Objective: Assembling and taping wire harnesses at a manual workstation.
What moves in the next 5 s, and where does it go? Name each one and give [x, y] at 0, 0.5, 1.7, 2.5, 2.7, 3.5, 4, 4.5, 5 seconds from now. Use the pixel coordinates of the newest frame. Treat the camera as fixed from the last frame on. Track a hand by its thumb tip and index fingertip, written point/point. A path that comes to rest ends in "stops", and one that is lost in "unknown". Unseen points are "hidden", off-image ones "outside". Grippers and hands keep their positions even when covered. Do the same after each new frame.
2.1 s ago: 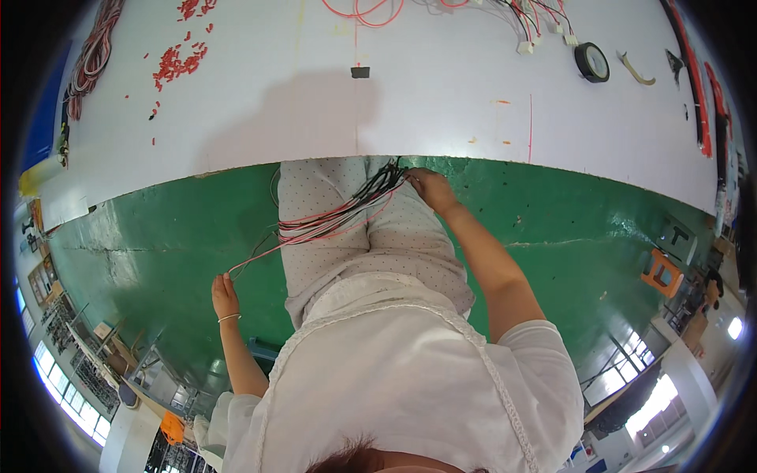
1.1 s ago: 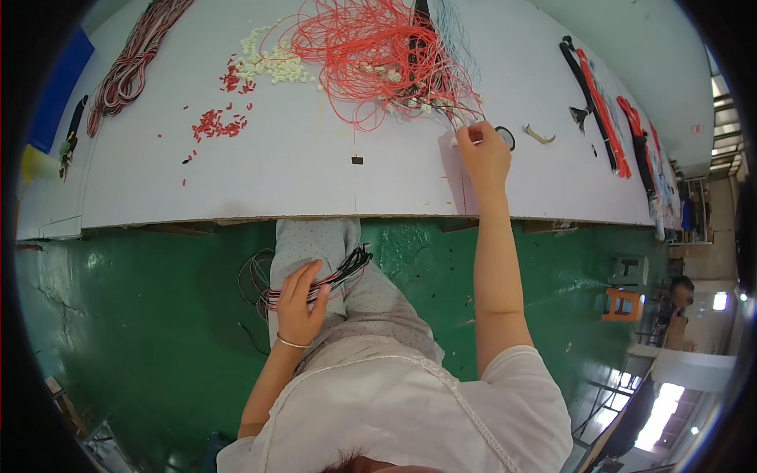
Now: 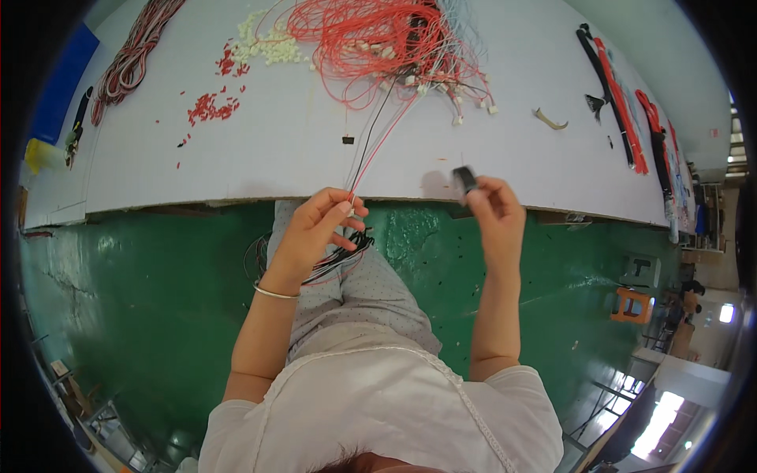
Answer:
black tape roll: [465, 181] [378, 241] [402, 235] [341, 240] [340, 240] [343, 241] [313, 237] [311, 217] [288, 224]
red, black and white wire harness with white connector: [364, 163] [350, 187] [351, 190] [342, 216] [344, 216] [345, 216] [339, 221] [331, 220] [315, 249]
left hand: [347, 204]/[358, 204] [342, 227]/[341, 211] [342, 214]/[333, 201] [327, 243]/[333, 228] [328, 241]/[333, 228] [330, 234]/[334, 228] [322, 245]/[333, 252] [317, 247]/[319, 242] [316, 250]/[312, 246]
right hand: [471, 191]/[475, 181] [395, 242]/[391, 224] [405, 233]/[404, 232] [345, 232]/[348, 232] [344, 231]/[348, 232] [343, 230]/[349, 232] [335, 239]/[322, 214] [331, 225]/[332, 205] [294, 243]/[280, 205]

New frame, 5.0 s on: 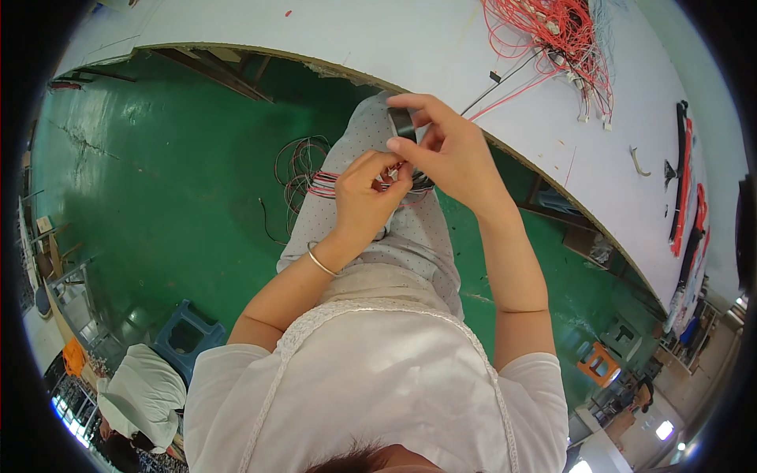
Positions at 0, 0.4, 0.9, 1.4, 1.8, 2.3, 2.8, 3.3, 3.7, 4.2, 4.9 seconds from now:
black tape roll: [402, 125] [443, 193] [408, 157] [416, 169] [432, 200] [425, 210] [399, 159] [376, 169] [391, 168] [395, 183] [414, 209]
red, black and white wire harness with white connector: [405, 166] [437, 168] [435, 155] [399, 189] [435, 168] [432, 175] [429, 169] [414, 173] [422, 176] stops
left hand: [406, 167]/[402, 161] [411, 176]/[412, 192] [404, 180]/[414, 183] [395, 178]/[397, 184] [406, 193]/[404, 202] [411, 205]/[397, 199] [407, 188]/[385, 192] [386, 196]/[378, 197] [386, 210]/[384, 209] [379, 192]/[391, 207] [396, 201]/[388, 202]
right hand: [398, 148]/[400, 102] [449, 215]/[454, 186] [441, 184]/[433, 160] [447, 167]/[436, 148] [422, 197]/[426, 175] [440, 158]/[428, 160] [444, 153]/[427, 157] [427, 176]/[426, 200] [397, 184]/[383, 193] [406, 203]/[384, 172] [406, 224]/[422, 197]

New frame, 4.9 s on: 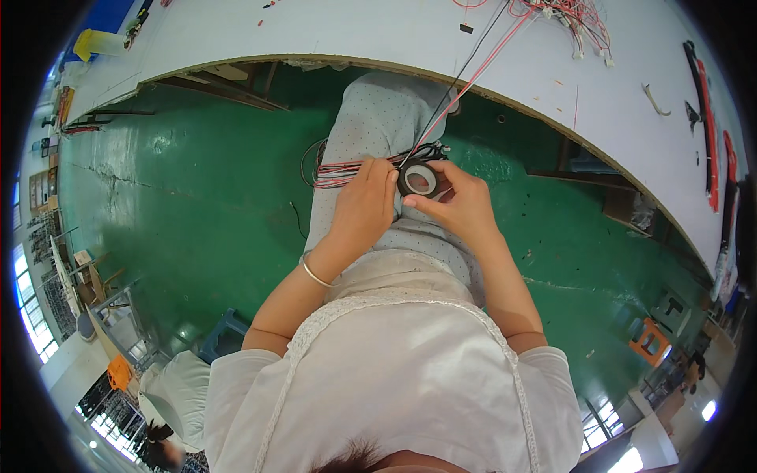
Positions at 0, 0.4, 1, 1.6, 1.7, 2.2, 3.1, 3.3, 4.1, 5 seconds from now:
black tape roll: [419, 181] [403, 162] [417, 180] [403, 163] [393, 157] [405, 190] [379, 144] [386, 156] [402, 165] [412, 168]
red, black and white wire harness with white connector: [419, 145] [416, 151] [415, 149] [405, 147] [403, 146] [407, 150] [400, 145] [413, 137] [403, 141] [412, 158]
left hand: [396, 174]/[390, 177] [389, 181]/[400, 195] [386, 187]/[392, 168] [381, 182]/[396, 189] [380, 183]/[393, 186] [369, 188]/[381, 167] [370, 186]/[384, 177] [371, 193]/[374, 169] [379, 174]/[393, 189] [382, 192]/[393, 188]
right hand: [412, 197]/[426, 167] [407, 168]/[399, 151] [433, 167]/[398, 163] [408, 178]/[394, 142] [403, 171]/[390, 137] [408, 175]/[390, 169] [396, 177]/[387, 137] [406, 145]/[387, 146] [412, 184]/[394, 138] [408, 187]/[399, 149]

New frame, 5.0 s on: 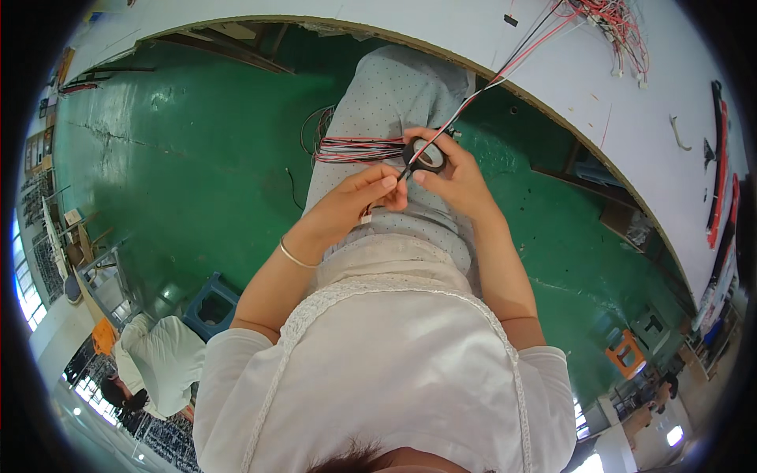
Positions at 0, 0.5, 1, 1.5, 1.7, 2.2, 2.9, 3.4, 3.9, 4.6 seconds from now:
black tape roll: [426, 155] [421, 175] [435, 159] [392, 130] [411, 151] [427, 180] [401, 167] [436, 155] [393, 139] [436, 167]
red, black and white wire harness with white connector: [427, 144] [429, 144] [432, 142] [420, 139] [438, 128] [431, 143] [425, 139] [429, 145] [421, 138] [431, 145]
left hand: [391, 176]/[402, 173] [389, 181]/[401, 160] [400, 172]/[406, 179] [394, 170]/[404, 162] [387, 173]/[396, 158] [393, 174]/[394, 171] [389, 170]/[396, 153] [395, 173]/[410, 183] [392, 169]/[406, 163] [394, 169]/[403, 167]
right hand: [420, 175]/[414, 132] [421, 190]/[414, 145] [426, 176]/[420, 134] [424, 165]/[417, 135] [441, 162]/[412, 145] [415, 195]/[418, 158] [444, 147]/[420, 128] [419, 164]/[416, 132] [417, 143]/[401, 123] [421, 179]/[417, 147]

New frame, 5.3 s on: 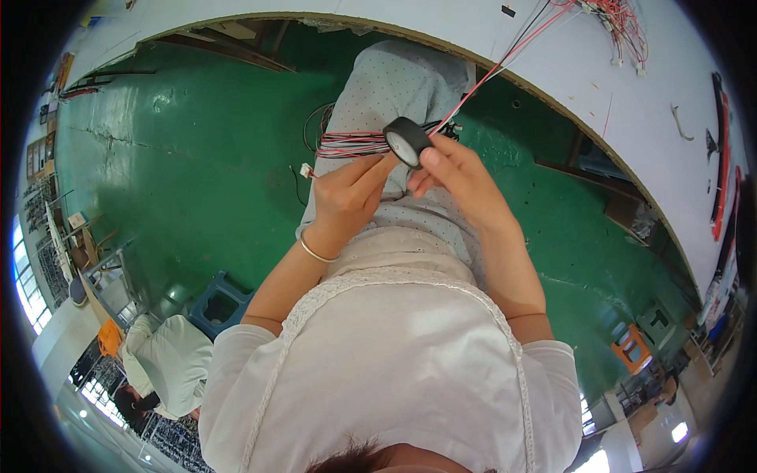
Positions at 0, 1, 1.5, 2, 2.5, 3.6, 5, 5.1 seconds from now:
black tape roll: [409, 143] [431, 164] [394, 124] [434, 153] [406, 162] [404, 120] [533, 152] [538, 159]
red, black and white wire harness with white connector: [439, 128] [429, 134] [421, 126] [428, 125] [428, 128] [415, 104] [426, 117] [427, 120]
left hand: [380, 170]/[395, 153] [395, 161]/[399, 160] [391, 159]/[403, 147] [389, 158]/[397, 150] [386, 164]/[400, 145] [390, 129]/[391, 133] [401, 133]/[404, 136] [396, 138]/[398, 137]
right hand: [427, 147]/[406, 136] [424, 186]/[420, 140] [426, 145]/[415, 113] [422, 162]/[413, 136] [429, 146]/[417, 123] [406, 135]/[397, 105] [529, 146]/[526, 147] [534, 149]/[531, 148]

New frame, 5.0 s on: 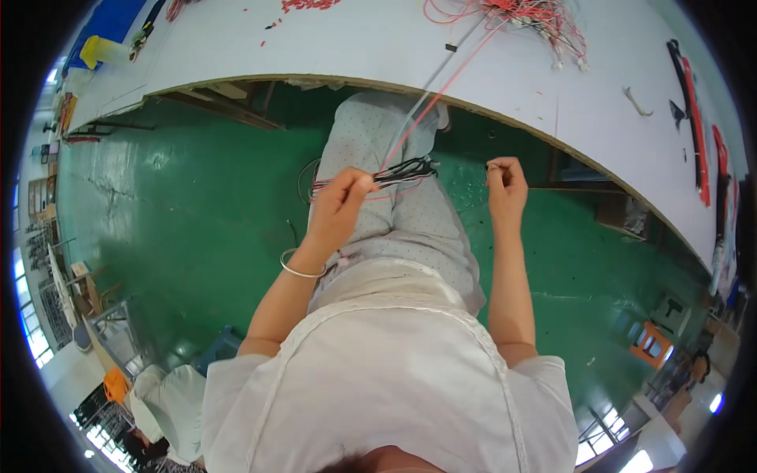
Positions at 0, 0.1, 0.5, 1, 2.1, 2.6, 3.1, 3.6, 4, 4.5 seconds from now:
black tape roll: [497, 171] [500, 175] [615, 122] [617, 114] stops
red, black and white wire harness with white connector: [390, 156] [392, 159] [400, 133] [420, 126] [397, 220] [431, 223] [403, 255] [341, 202] [283, 214] [403, 237]
left hand: [371, 173]/[375, 176] [369, 179]/[371, 178] [331, 177]/[333, 180] [315, 248]/[310, 242] [374, 227]/[430, 255] [420, 315]/[422, 234] [413, 321]/[431, 288] [328, 260]/[347, 271] [224, 323]/[236, 314] [261, 293]/[269, 295]
right hand: [492, 167]/[489, 168] [494, 167]/[491, 167] [614, 115]/[620, 109] [474, 71]/[455, 59] [337, 271]/[326, 280] [327, 285]/[321, 292] [331, 280]/[322, 290] [332, 279]/[323, 288] [463, 76]/[396, 57] [513, 63]/[484, 57]

